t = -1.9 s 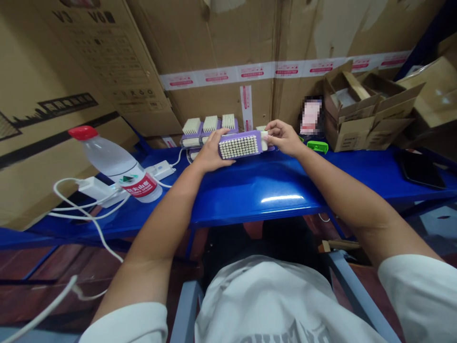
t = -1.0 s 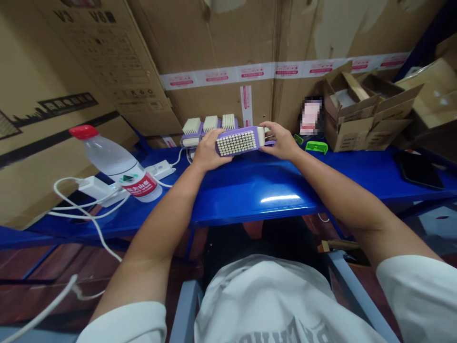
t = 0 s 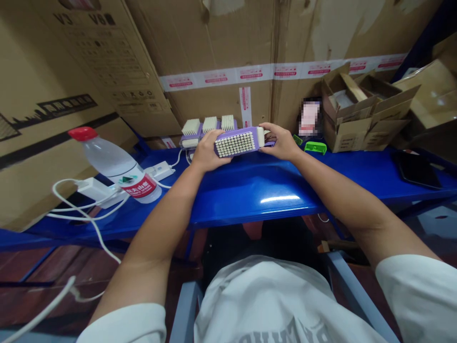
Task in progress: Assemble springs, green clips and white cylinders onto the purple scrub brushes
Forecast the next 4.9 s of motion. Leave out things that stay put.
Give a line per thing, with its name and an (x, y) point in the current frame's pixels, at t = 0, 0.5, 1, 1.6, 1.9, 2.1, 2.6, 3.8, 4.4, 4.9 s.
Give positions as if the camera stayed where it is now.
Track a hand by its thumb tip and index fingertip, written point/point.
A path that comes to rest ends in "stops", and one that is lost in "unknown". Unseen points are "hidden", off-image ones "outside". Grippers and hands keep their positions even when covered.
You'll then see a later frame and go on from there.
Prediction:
right hand: (256, 152)/(254, 127) (256, 151)/(254, 127) (256, 152)/(254, 127) (256, 150)/(254, 126) (257, 150)/(254, 127) (258, 150)/(255, 128) (258, 150)/(256, 128) (258, 151)/(256, 129) (256, 151)/(255, 126) (262, 138)/(260, 133)

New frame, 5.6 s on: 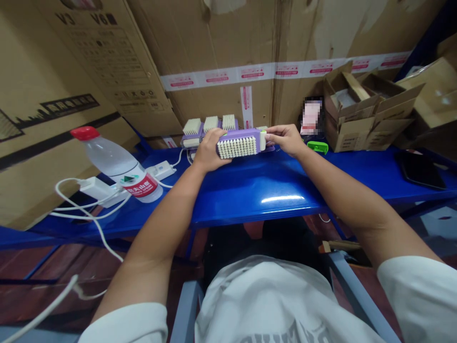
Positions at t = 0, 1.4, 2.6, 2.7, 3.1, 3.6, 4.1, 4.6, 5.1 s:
purple scrub brush with white bristles: (240, 144) (240, 145) (239, 142) (241, 146) (244, 166) stops
clear plastic cover: hidden hidden hidden hidden hidden hidden (286, 154) (292, 163) (295, 167)
left hand: (228, 159)/(228, 135) (228, 159)/(228, 135) (234, 158)/(224, 134) (234, 163)/(228, 138) (235, 177)/(237, 160) (234, 180)/(236, 164) stops
right hand: (263, 138)/(261, 133) (263, 139)/(261, 136) (299, 114)/(295, 113) (303, 120)/(300, 120) (296, 134)/(300, 133) (295, 124)/(301, 115) (278, 158)/(274, 148) (273, 155)/(273, 150) (283, 173)/(277, 158)

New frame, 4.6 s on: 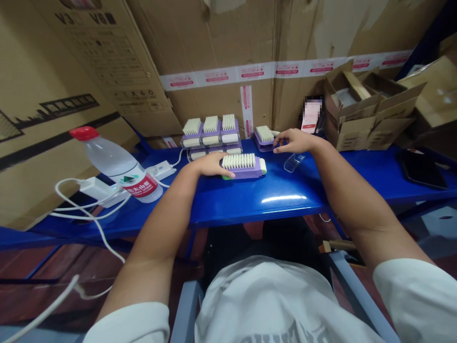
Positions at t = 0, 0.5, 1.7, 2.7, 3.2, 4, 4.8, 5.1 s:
clear plastic cover: (293, 163) (296, 166) (281, 156) (281, 158) (278, 159) (275, 161) (272, 162) (271, 162)
right hand: (273, 154)/(274, 150) (283, 173)/(277, 158) (276, 168)/(274, 153) (273, 163)/(271, 147) (283, 171)/(268, 152) (278, 172)/(270, 159) (272, 173)/(266, 160) (271, 173)/(265, 160)

